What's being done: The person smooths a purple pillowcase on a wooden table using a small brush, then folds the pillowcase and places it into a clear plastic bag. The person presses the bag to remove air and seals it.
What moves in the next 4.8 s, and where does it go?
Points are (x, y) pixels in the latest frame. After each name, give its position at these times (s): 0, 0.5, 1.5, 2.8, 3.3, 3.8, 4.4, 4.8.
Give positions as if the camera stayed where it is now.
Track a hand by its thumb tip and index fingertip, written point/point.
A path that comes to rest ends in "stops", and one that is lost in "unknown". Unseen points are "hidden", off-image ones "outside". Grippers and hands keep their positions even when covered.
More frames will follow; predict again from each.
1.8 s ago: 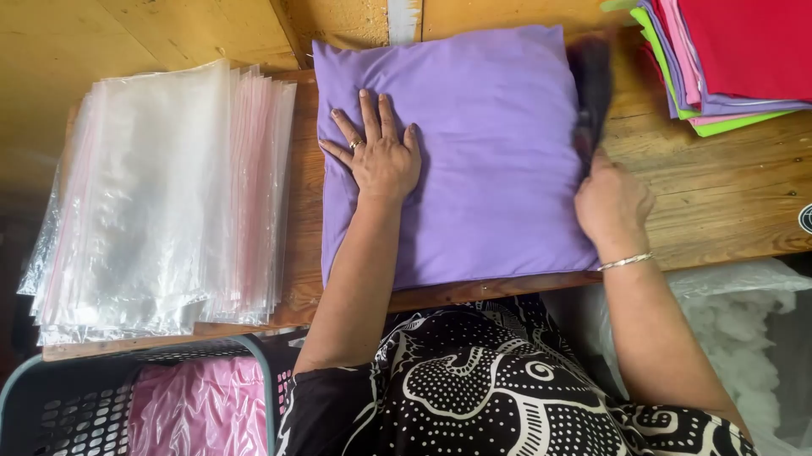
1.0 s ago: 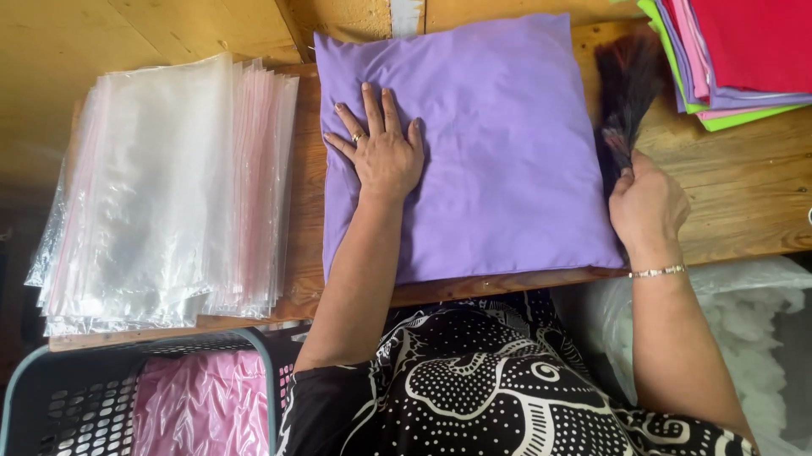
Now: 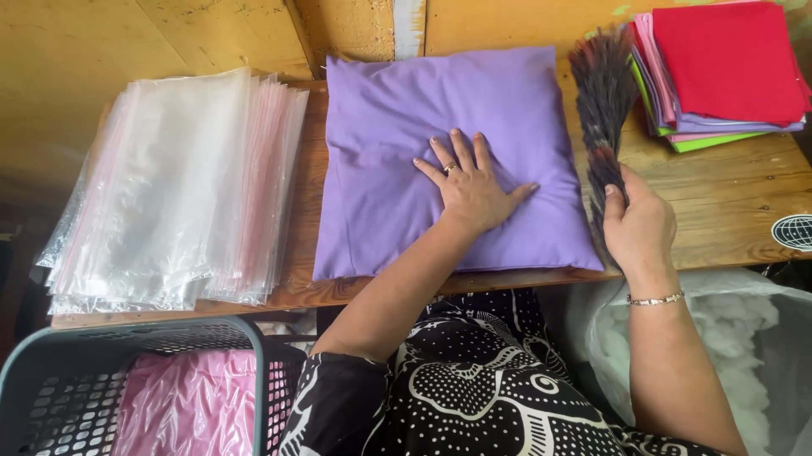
purple cushion: (450, 162) (439, 199) (438, 195) (444, 179) stops
dark feather brush: (603, 149) (613, 153) (432, 170) (495, 145) (451, 127) (448, 130) (413, 202) (575, 140)
left hand: (537, 183)/(474, 134) (416, 203)/(447, 203) (468, 209)/(441, 186) (372, 135)/(354, 116) (370, 139)/(359, 101) (379, 139)/(357, 99) (392, 131)/(366, 111) (413, 138)/(385, 113)
right hand: (614, 190)/(617, 163) (627, 201)/(628, 165) (478, 200)/(454, 176) (516, 179)/(511, 157) (481, 152)/(479, 149) (471, 159)/(466, 141) (438, 239)/(423, 209) (588, 175)/(591, 162)

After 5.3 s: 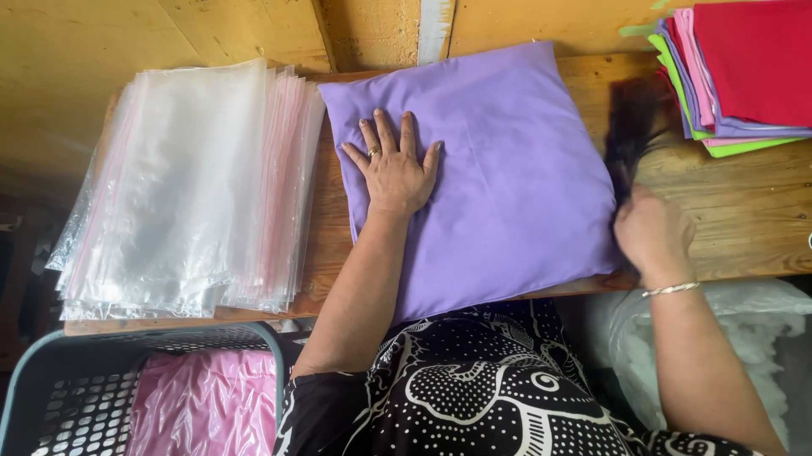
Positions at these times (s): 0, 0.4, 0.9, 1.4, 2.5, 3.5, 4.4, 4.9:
purple cushion: (472, 180) (468, 179) (474, 189) (487, 186) (527, 173) (468, 161) (456, 157) (472, 159)
dark feather brush: (624, 171) (589, 151) (519, 249) (447, 218) (625, 135) (534, 154) (518, 154) (600, 144)
left hand: (437, 144)/(405, 113) (474, 193)/(433, 155) (420, 213)/(422, 198) (467, 245)/(456, 238) (526, 314)/(483, 265) (445, 286)/(431, 231) (455, 228)/(447, 209) (454, 249)/(438, 216)
right hand: (631, 207)/(635, 205) (594, 185)/(611, 208) (544, 296)/(562, 307) (488, 243)/(463, 216) (636, 161)/(637, 144) (545, 182)/(548, 163) (533, 196)/(525, 172) (611, 168)/(612, 152)

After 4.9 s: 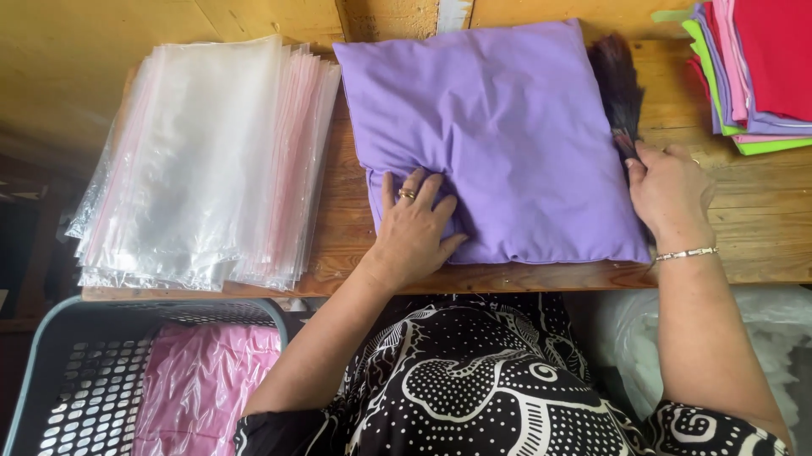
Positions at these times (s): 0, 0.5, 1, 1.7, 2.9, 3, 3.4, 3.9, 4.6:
purple cushion: (488, 147) (501, 138) (507, 141) (490, 144) (478, 181) (481, 184) (482, 172) (481, 167) (483, 163)
dark feather brush: (624, 137) (638, 131) (638, 131) (638, 131) (638, 131) (638, 131) (635, 122) (620, 111) (493, 127)
left hand: (465, 239)/(451, 205) (462, 229)/(463, 211) (455, 224)/(445, 213) (461, 226)/(454, 211) (459, 157)/(424, 110) (465, 166)/(440, 132) (408, 126)/(375, 65) (445, 185)/(416, 131) (460, 200)/(373, 131)
right hand: (635, 163)/(637, 146) (488, 216)/(488, 196) (517, 224)/(517, 201) (537, 238)/(540, 218) (497, 221)/(507, 160) (484, 215)/(500, 159) (597, 132)/(616, 106) (623, 150)/(628, 128) (531, 167)/(520, 139)

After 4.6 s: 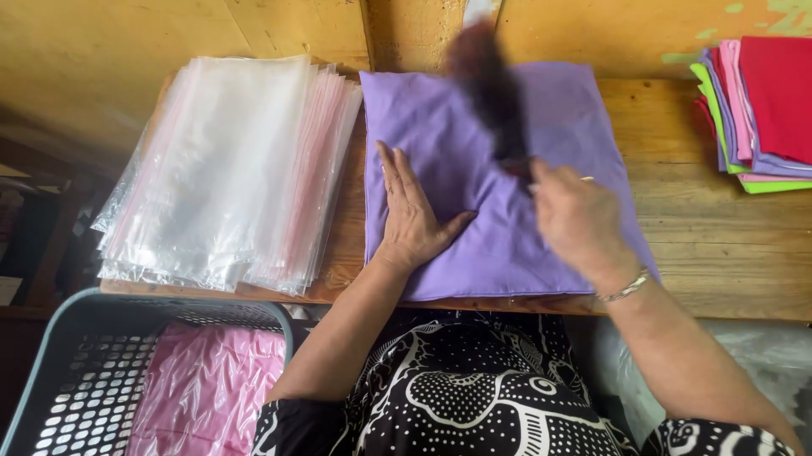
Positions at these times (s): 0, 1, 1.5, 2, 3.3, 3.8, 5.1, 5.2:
purple cushion: (497, 185) (502, 184) (495, 191) (510, 214) (513, 199) (511, 201) (516, 200) (520, 196)
dark feather brush: (510, 152) (481, 216) (626, 196) (507, 211) (478, 154) (538, 161) (587, 193) (582, 189)
left hand: (473, 219)/(394, 149) (434, 208)/(395, 153) (483, 246)/(460, 181) (453, 176)/(440, 137) (440, 153)/(413, 126) (445, 163)/(431, 128) (472, 212)/(452, 213) (511, 266)/(482, 260)
right hand: (544, 192)/(534, 165) (519, 249)/(502, 214) (618, 224)/(633, 229) (531, 262)/(518, 217) (496, 177)/(487, 156) (558, 195)/(552, 163) (595, 220)/(604, 193) (588, 224)/(597, 191)

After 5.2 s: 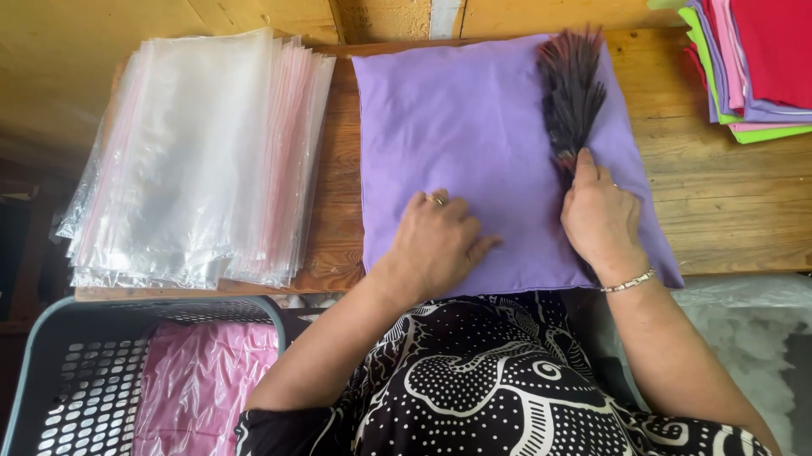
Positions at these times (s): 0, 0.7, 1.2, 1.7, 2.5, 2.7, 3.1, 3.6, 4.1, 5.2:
purple cushion: (505, 167) (505, 157) (504, 161) (503, 161) (494, 183) (491, 191) (494, 187) (500, 185) (487, 190) (517, 151)
dark feather brush: (568, 155) (558, 153) (503, 176) (662, 153) (647, 130) (542, 138) (458, 134) (436, 190) (559, 106) (665, 22)
left hand: (499, 241)/(470, 237) (507, 250)/(489, 216) (438, 205)/(423, 156) (471, 212)/(455, 163) (464, 235)/(436, 228) (456, 161)/(429, 117) (437, 162)/(412, 126) (402, 143)/(359, 95) (433, 137)/(382, 98) (408, 105)/(387, 93)
right hand: (577, 190)/(585, 155) (567, 193)/(572, 157) (517, 218)/(518, 174) (670, 185)/(670, 170) (663, 148)/(659, 134) (562, 166)/(553, 134) (486, 181)/(504, 134) (488, 235)/(463, 198) (577, 167)/(582, 131) (609, 66)/(619, 63)

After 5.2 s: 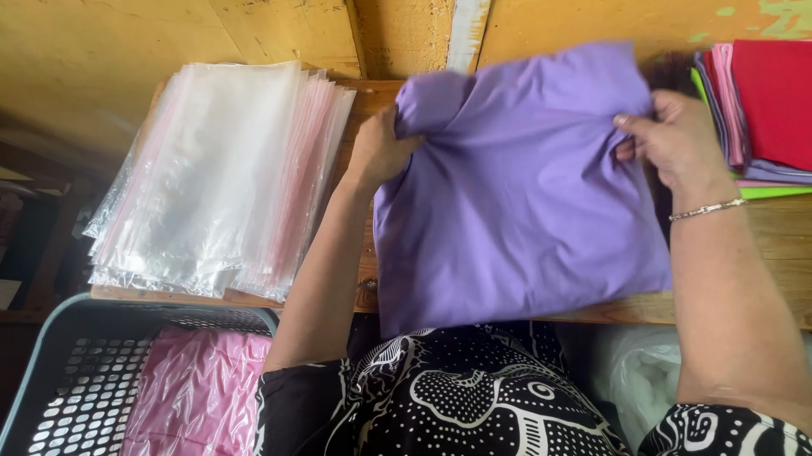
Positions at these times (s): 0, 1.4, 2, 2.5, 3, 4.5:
purple cushion: (520, 190) (512, 212) (507, 214) (508, 217) (515, 210) (484, 200)
dark feather brush: (666, 82) (474, 196) (451, 221) (528, 174) (669, 192) (506, 203)
left hand: (419, 140)/(401, 127) (492, 260)/(481, 211) (490, 273)/(460, 189) (478, 256)/(447, 184) (493, 239)/(471, 180) (501, 260)/(492, 210)
right hand: (613, 117)/(622, 115) (523, 237)/(497, 204) (486, 267)/(472, 237) (547, 224)/(549, 198) (673, 232)/(674, 226) (553, 238)/(531, 213)

